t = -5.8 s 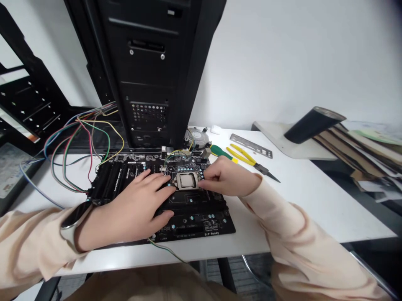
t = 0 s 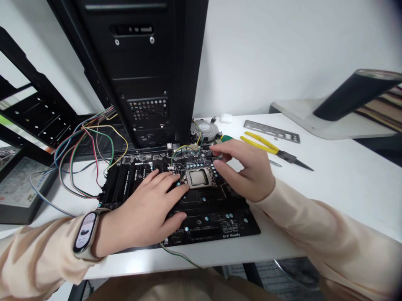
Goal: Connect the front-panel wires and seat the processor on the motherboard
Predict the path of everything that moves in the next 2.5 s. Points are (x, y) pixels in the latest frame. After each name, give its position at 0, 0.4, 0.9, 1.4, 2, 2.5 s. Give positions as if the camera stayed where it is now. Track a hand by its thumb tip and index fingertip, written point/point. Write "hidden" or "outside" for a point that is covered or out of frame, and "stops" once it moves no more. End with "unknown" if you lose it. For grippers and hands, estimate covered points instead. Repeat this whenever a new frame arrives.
metal socket load plate: (199, 178) (199, 178) (197, 178) (197, 178) (198, 177) (209, 169)
left hand: (182, 210)/(189, 189) (182, 211)/(187, 191) (181, 210)/(186, 190) (181, 210)/(188, 188) (181, 211)/(188, 190) (179, 209)/(185, 175)
right hand: (216, 158)/(208, 156) (217, 156)/(210, 158) (209, 173)/(204, 173) (206, 180)/(206, 186) (209, 169)/(209, 165) (210, 182)/(201, 155)

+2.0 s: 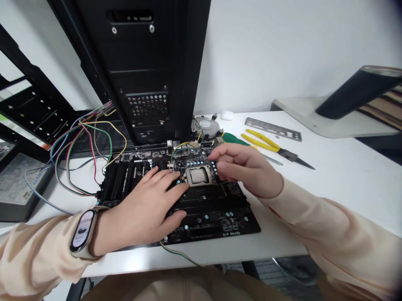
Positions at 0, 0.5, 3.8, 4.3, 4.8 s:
metal socket load plate: (199, 176) (209, 167) (223, 172) stops
left hand: (181, 209)/(188, 188) (179, 207)/(185, 173) unknown
right hand: (210, 167)/(210, 163) (210, 181)/(202, 152) unknown

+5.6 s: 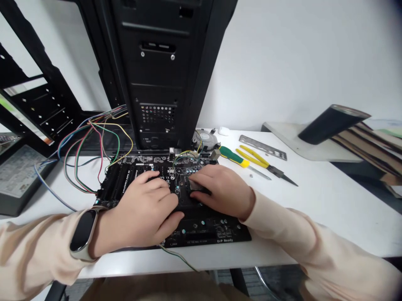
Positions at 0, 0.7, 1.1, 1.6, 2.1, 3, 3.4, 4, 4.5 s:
square silver processor: (195, 183) (194, 185) (232, 151) (229, 164) (223, 163) (226, 169) (228, 172) stops
left hand: (182, 209)/(168, 212) (177, 209)/(187, 190) (176, 210)/(185, 196) (177, 210)/(185, 198) (178, 210)/(183, 198) (184, 216)/(181, 192) (184, 214)/(177, 200) (184, 216)/(179, 198) (183, 216)/(179, 196)
right hand: (192, 191)/(190, 183) (197, 184)/(191, 187) (232, 151)/(231, 149) (227, 163)/(223, 162) (223, 164)/(222, 168) (172, 170)/(170, 162) (172, 170)/(168, 172) (170, 169)/(173, 175) (169, 170)/(171, 174)

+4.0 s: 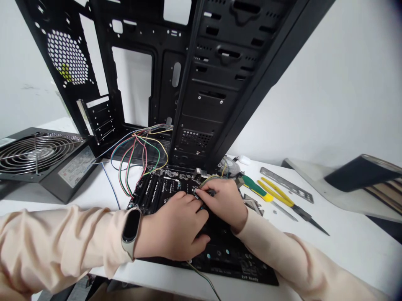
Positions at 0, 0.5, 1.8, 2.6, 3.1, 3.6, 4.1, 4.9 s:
multicolored cooler fan cable: (212, 177) (211, 175) (211, 176) (213, 173) (254, 158) (250, 156) (240, 153) (240, 153)
left hand: (208, 239)/(202, 219) (208, 238)/(203, 217) (208, 237)/(201, 218) (207, 237)/(202, 217) (206, 234)/(201, 219) (204, 232)/(202, 217) (202, 230)/(202, 216) (201, 230)/(203, 216)
right hand: (197, 188)/(199, 194) (196, 188)/(198, 193) (197, 186)/(196, 193) (197, 183)/(195, 189) (233, 167)/(231, 172) (255, 169)/(251, 160) (270, 173)/(266, 181) (268, 176)/(276, 191)

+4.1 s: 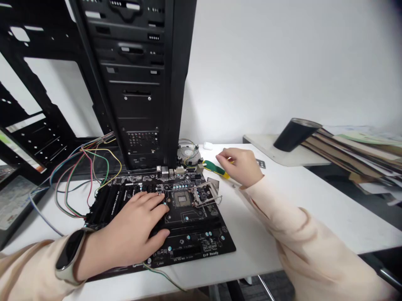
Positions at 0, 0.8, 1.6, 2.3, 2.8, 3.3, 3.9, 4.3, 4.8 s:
left hand: (164, 227)/(167, 212) (164, 227)/(167, 212) (143, 252)/(169, 220) (145, 256)/(167, 227) (145, 257)/(165, 232) (150, 255)/(165, 234) (154, 255)/(159, 239) (153, 255)/(159, 240) (152, 253)/(162, 231)
right hand: (218, 156)/(219, 163) (217, 159)/(225, 169) (255, 192)/(247, 183) (224, 230)/(211, 216) (225, 231)/(215, 215) (227, 233)/(217, 223) (226, 229)/(218, 226) stops

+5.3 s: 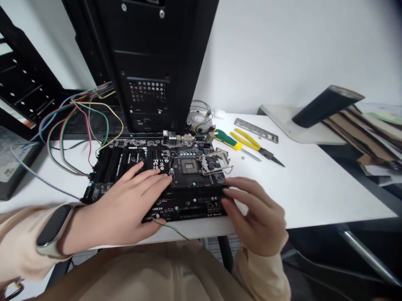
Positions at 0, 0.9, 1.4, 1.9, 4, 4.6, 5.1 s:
green and yellow jumper wire: (173, 229) (164, 252) (163, 256) (165, 262) hidden (293, 169) (329, 176)
left hand: (160, 211)/(171, 180) (162, 220)/(169, 193) (161, 217)/(167, 196) (162, 217)/(168, 190) (162, 213)/(157, 218) (161, 217)/(158, 220) (163, 206)/(156, 208)
right hand: (225, 196)/(223, 195) (150, 216)/(151, 223) stops

